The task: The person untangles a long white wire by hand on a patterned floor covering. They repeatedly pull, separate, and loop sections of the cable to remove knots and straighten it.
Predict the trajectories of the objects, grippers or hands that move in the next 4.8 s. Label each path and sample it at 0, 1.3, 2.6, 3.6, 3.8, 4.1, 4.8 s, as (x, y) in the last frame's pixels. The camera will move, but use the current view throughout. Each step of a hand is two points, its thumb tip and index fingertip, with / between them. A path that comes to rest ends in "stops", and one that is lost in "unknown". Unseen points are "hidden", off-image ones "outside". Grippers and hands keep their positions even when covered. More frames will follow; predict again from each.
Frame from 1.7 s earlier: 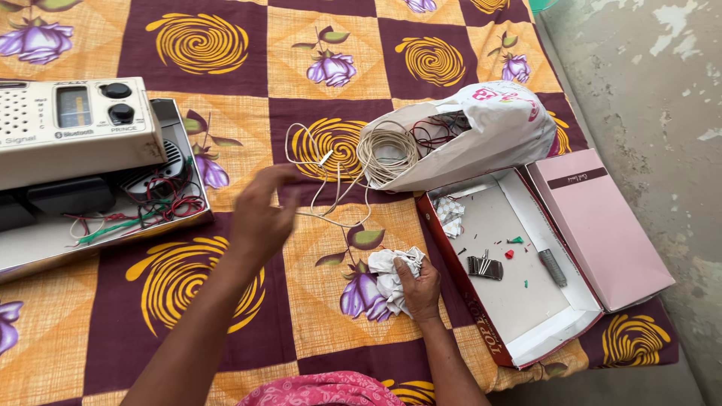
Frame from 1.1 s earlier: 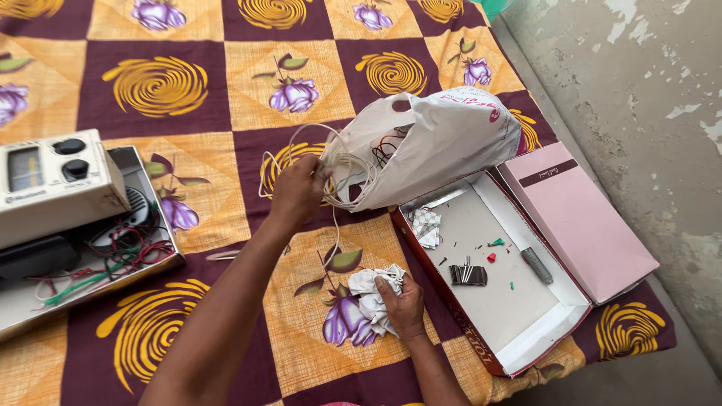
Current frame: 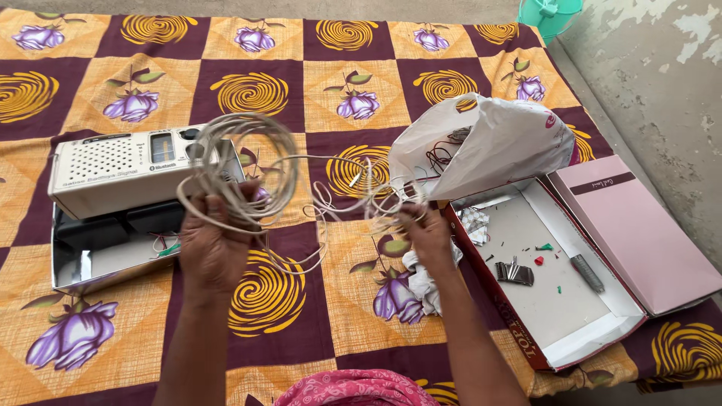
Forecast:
long white wire: (276, 183) (340, 231) (280, 244) (319, 241) (323, 242) (318, 245) (332, 245)
left hand: (213, 198)/(225, 186) (300, 256)/(295, 236) (254, 196)/(266, 195) (244, 210)/(258, 209) (273, 212)/(285, 211) (285, 223)/(299, 223) (325, 316)/(309, 318)
right hand: (402, 218)/(399, 213) (459, 154)/(454, 146) (420, 197)/(424, 190) (455, 197)/(466, 173) (413, 183)/(419, 158) (328, 218)/(331, 195) (401, 181)/(394, 167)

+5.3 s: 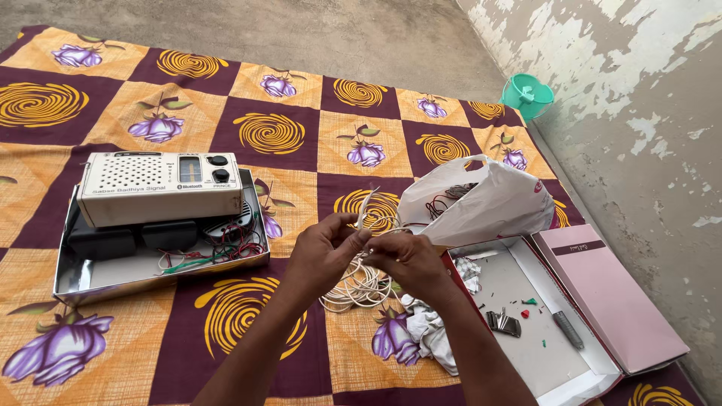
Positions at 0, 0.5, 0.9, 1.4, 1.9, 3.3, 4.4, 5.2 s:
long white wire: (359, 276) (357, 267) (354, 266) (342, 238) (342, 224) (329, 236) (347, 242) (317, 260)
left hand: (364, 234)/(359, 222) (337, 226)/(345, 217) (309, 197)/(312, 186) (202, 176)/(199, 175) (229, 218)/(229, 220) (282, 205)/(274, 219) (260, 187)/(270, 191) (225, 182)/(256, 180)
right hand: (366, 257)/(362, 246) (400, 232)/(396, 224) (392, 246)/(385, 245) (512, 179)/(506, 182) (643, 186)/(633, 188) (639, 224)/(628, 223) (445, 198)/(430, 203) (381, 244)/(376, 231)

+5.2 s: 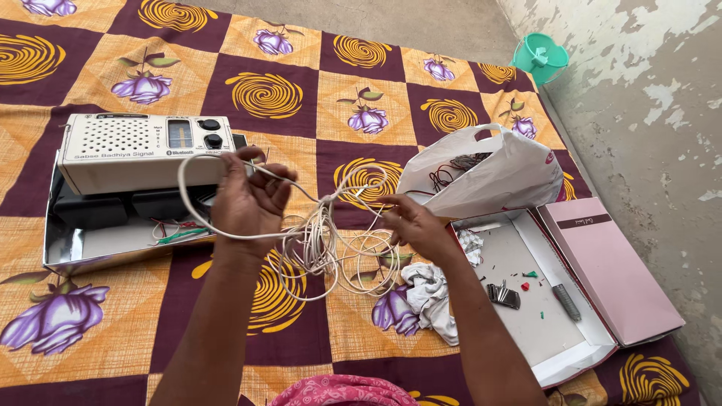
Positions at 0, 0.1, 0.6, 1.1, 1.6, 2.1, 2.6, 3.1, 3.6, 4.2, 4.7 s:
long white wire: (318, 237) (326, 241) (398, 205) (428, 230) (393, 203) (361, 216) (358, 204) (354, 227) (382, 247) (365, 226) (347, 221)
left hand: (221, 154)/(254, 153) (259, 156)/(291, 156) (158, 168)/(175, 167) (310, 280)/(301, 270) (346, 226)/(350, 216) (330, 212)/(339, 200) (281, 204)/(280, 203) (261, 229)/(253, 233) (209, 225)/(193, 219) (328, 225)/(328, 233) (292, 189)/(305, 198)
right hand: (383, 221)/(378, 208) (342, 256)/(341, 236) (500, 173)/(507, 166) (459, 159)/(460, 149) (534, 131)/(537, 119) (404, 208)/(404, 193) (520, 163)/(510, 167) (661, 144)/(638, 152) (635, 149)/(611, 160) outside (415, 218)/(417, 198)

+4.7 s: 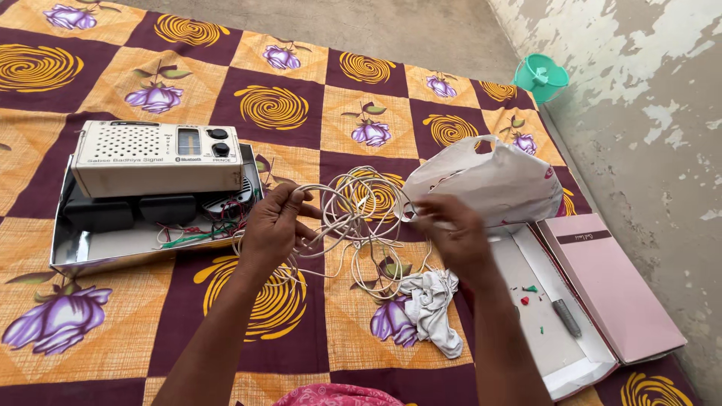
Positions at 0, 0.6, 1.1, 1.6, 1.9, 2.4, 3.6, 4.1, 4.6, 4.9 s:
long white wire: (350, 226) (354, 228) (317, 227) (322, 248) (338, 260) (325, 254) (327, 232) (333, 240) (316, 288) (302, 275)
left hand: (298, 193)/(310, 201) (293, 201)/(302, 207) (162, 212)/(173, 219) (53, 245)/(70, 251) (225, 227)/(205, 195) (360, 239)/(358, 244) (52, 118)/(70, 131) unknown
right hand: (416, 224)/(419, 205) (417, 209)/(414, 208) (611, 220)/(607, 221) (707, 228)/(702, 230) (662, 177)/(657, 184) (617, 180)/(612, 184) (593, 161)/(570, 159) (634, 206)/(623, 200) (558, 172)/(543, 156) (570, 151)/(557, 136)

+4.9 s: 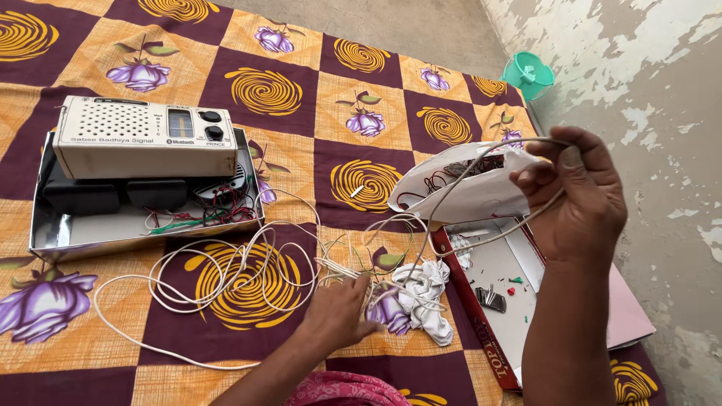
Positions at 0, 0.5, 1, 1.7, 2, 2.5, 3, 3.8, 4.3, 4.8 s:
long white wire: (305, 271) (315, 267) (313, 262) (335, 244) (337, 246) (347, 235) (331, 227) (336, 231) (340, 233) (339, 246)
left hand: (374, 319)/(359, 277) (297, 216)/(306, 210) (198, 132)/(215, 128) (346, 252)/(324, 233) (340, 246)/(335, 246) (363, 260)/(350, 243) (274, 206)/(282, 201) (331, 219)/(322, 202) (354, 194)/(346, 192) (359, 197)/(351, 196)
right hand: (573, 151)/(560, 135) (483, 204)/(484, 188) (376, 292)/(370, 290) (408, 220)/(384, 226) (451, 207)/(400, 211) (429, 218)/(404, 174) (418, 202)/(411, 190) (405, 219)/(399, 217) (419, 214)/(411, 207) (374, 191)/(371, 185)

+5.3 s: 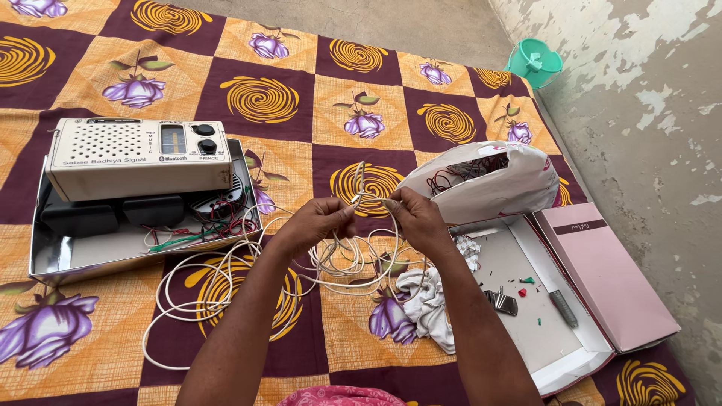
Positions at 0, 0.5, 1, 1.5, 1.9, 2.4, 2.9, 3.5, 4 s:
long white wire: (333, 254) (298, 234) (296, 224) (310, 230) (312, 227) (326, 237) (330, 242) (336, 238) (324, 231)
left hand: (352, 208)/(354, 222) (231, 188)/(238, 198) (179, 155)/(190, 163) (255, 159)/(268, 167) (254, 135)/(240, 121) (316, 207)/(288, 162) (340, 215)/(333, 217) (345, 218)/(345, 216) (308, 191)/(306, 194)
right hand: (388, 201)/(388, 208) (515, 189)/(512, 193) (498, 232)/(501, 229) (356, 220)/(360, 192) (374, 240)/(370, 243) (387, 244)/(380, 250) (403, 228)/(401, 231) (427, 223)/(422, 228) (446, 228)/(439, 229)

